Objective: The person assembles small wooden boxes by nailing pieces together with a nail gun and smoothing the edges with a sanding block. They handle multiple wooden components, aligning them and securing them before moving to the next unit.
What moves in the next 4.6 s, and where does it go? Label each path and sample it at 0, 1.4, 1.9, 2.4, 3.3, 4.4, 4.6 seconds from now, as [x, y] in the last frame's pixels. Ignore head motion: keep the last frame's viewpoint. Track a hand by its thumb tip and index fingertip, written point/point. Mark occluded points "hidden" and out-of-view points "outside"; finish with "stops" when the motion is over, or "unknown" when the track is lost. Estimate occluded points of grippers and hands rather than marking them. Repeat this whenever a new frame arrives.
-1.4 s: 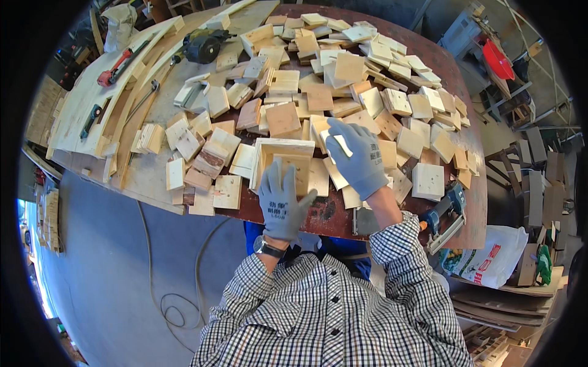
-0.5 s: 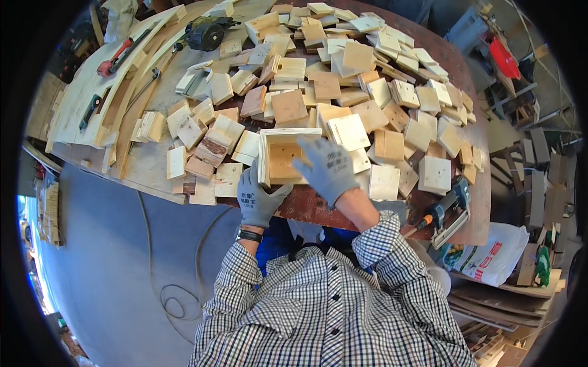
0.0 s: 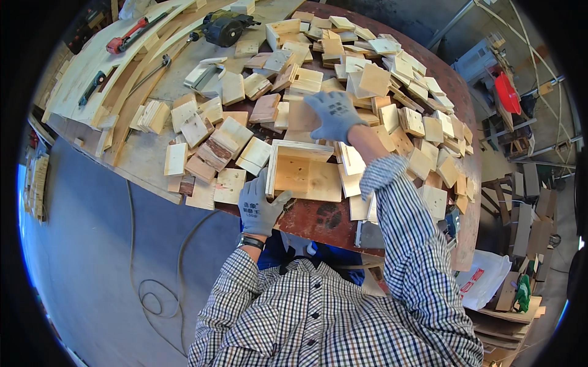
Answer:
orange-brown wooden square: [303, 116] [283, 168] [282, 172] [287, 176] [296, 179] hidden hidden
brown notched wooden square: [342, 103] [342, 103] [342, 103] [342, 103] [342, 106] [296, 174] [295, 170]
left hand: [289, 191]/[266, 168] [283, 190]/[257, 173] [271, 193]/[255, 180] [277, 204]/[249, 187] [295, 199]/[268, 177] [291, 196]/[267, 173] [289, 194]/[264, 177]
right hand: [315, 132]/[310, 98] [307, 194]/[316, 163] [299, 199]/[319, 172] [305, 202]/[321, 173] [342, 112]/[334, 84] [298, 199]/[320, 173] [299, 194]/[318, 167]

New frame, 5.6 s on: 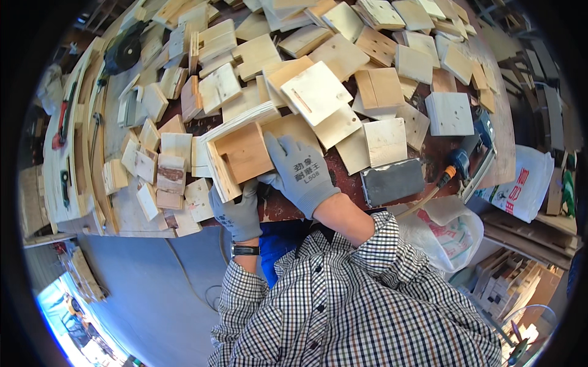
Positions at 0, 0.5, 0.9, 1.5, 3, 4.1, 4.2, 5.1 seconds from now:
L-shaped wooden box frame: [235, 142] [235, 142] [242, 135] [250, 134] [250, 136] [244, 138] [243, 138] [256, 145]
pale notched wooden square: [257, 57] [257, 57] [257, 57] [257, 57] [261, 58] [261, 159] [263, 159] [261, 60]
tan wooden square: [253, 28] [253, 28] [253, 28] [253, 28] [253, 28] [253, 28] [253, 28] [263, 34]
left hand: [255, 178]/[226, 173] [250, 178]/[225, 172] [259, 173]/[228, 169] [262, 172]/[230, 166] [261, 175]/[229, 166] [261, 175]/[229, 163] [261, 175]/[229, 164] [271, 182]/[238, 172]
right hand: [261, 176]/[271, 134] [259, 177]/[267, 137] [277, 173]/[284, 130] [322, 42]/[311, 28] [266, 69]/[263, 35] [273, 181]/[247, 123] [277, 183]/[254, 122] [276, 35]/[253, 23]

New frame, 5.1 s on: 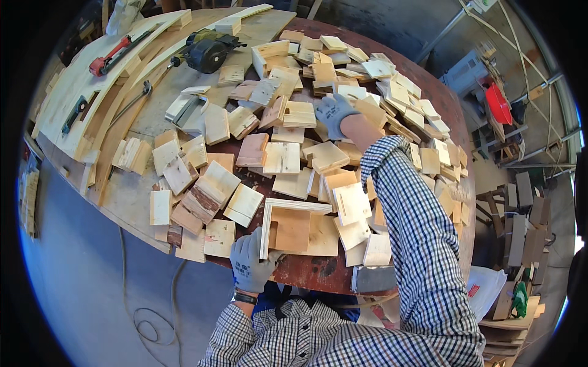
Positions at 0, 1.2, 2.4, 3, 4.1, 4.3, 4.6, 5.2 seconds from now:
L-shaped wooden box frame: [288, 216] [288, 207] [282, 199] [292, 205] stops
white wooden square with a groove: [358, 202] [358, 202] [358, 202] [358, 202] [370, 212] [368, 214] [321, 259] [396, 209]
tan wooden square: [325, 127] [330, 227] [288, 222] [289, 219] [287, 216] [284, 216] stops
left hand: [285, 249]/[262, 229] [277, 240]/[261, 220] [267, 238]/[257, 221] [292, 247]/[282, 221] [292, 240]/[286, 217] [289, 238]/[286, 216] [284, 236]/[284, 216] [285, 240]/[276, 217]
right hand: [334, 133]/[323, 112] [321, 247]/[345, 193] [286, 242]/[304, 218] [413, 253]/[426, 241] [367, 230]/[365, 208] [357, 236]/[367, 212] [310, 276]/[326, 249] [376, 224]/[396, 204]

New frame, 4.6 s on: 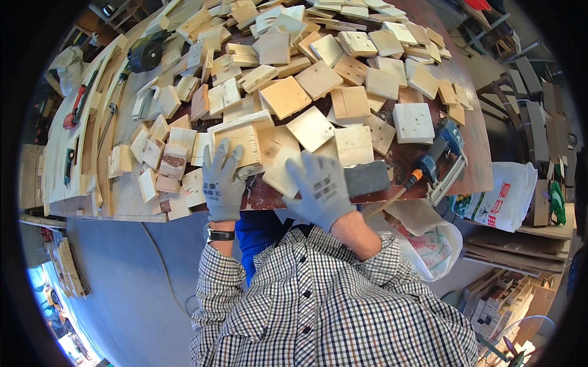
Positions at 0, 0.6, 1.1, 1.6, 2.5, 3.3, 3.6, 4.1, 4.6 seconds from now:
L-shaped wooden box frame: [237, 132] [238, 131] [239, 137] [244, 144] [244, 156] [243, 144] [245, 140] [240, 131] [236, 130]
white wooden square with a groove: [285, 172] [352, 97] [357, 101] stops
tan wooden square: [238, 146] [237, 147] [237, 153] [241, 166] [240, 178] [243, 170] [245, 161] [245, 147] hidden
cream wooden square with a knot: hidden hidden hidden hidden hidden hidden [347, 15] [310, 103] [242, 143]
left hand: [248, 165]/[239, 146] [250, 168]/[236, 150] [251, 178]/[237, 160] [254, 191]/[241, 171] [251, 206]/[250, 196] [259, 193]/[247, 181] [261, 189]/[247, 172] [258, 172]/[243, 150] [256, 170]/[219, 139]
right hand: [289, 197]/[292, 162] [342, 122]/[356, 94] [390, 39]/[395, 31] [357, 1]/outside outside [342, 0]/outside [371, 19]/[356, 8] [352, 126]/[343, 98] [270, 165]/[259, 147]

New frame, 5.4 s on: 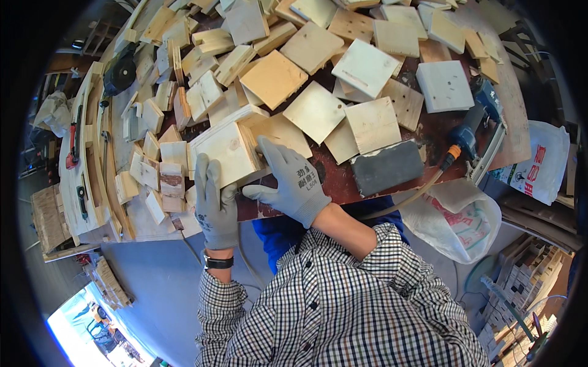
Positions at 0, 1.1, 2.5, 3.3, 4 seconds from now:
cream wooden square with a knot: [225, 154] [235, 145] [204, 159] [214, 157] [312, 174]
left hand: [233, 183]/[213, 159] [236, 176]/[211, 151] [226, 188]/[194, 159] [228, 184]/[200, 158] [233, 191]/[187, 174]
right hand: [246, 191]/[264, 138] [281, 147]/[277, 117] [253, 194]/[260, 173] [233, 186]/[254, 165] [330, 187]/[329, 184]

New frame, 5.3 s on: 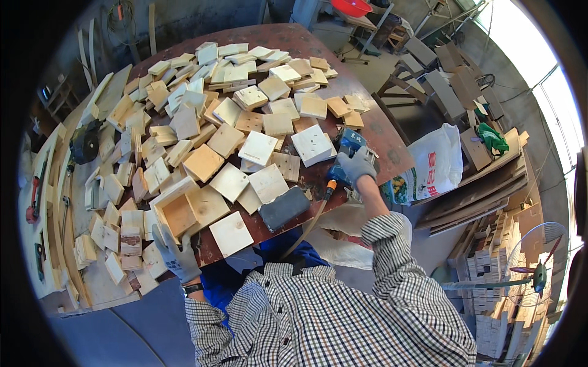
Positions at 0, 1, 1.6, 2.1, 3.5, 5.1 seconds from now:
L-shaped wooden box frame: [176, 204] [177, 202] [174, 207] [173, 208] [171, 210] [169, 215]
blue pneumatic nail gun: [349, 161] [336, 131] [203, 181] [208, 181] [207, 182] [190, 205]
left hand: [181, 238]/[160, 225] [192, 231]/[177, 220] [194, 231]/[179, 223] [194, 231]/[179, 223] [191, 231]/[177, 223] [193, 230]/[170, 231]
right hand: [335, 155]/[356, 149] [335, 133]/[324, 136] [191, 198]/[204, 193] [199, 199]/[206, 191] [200, 203]/[207, 196] [185, 221]/[191, 218]

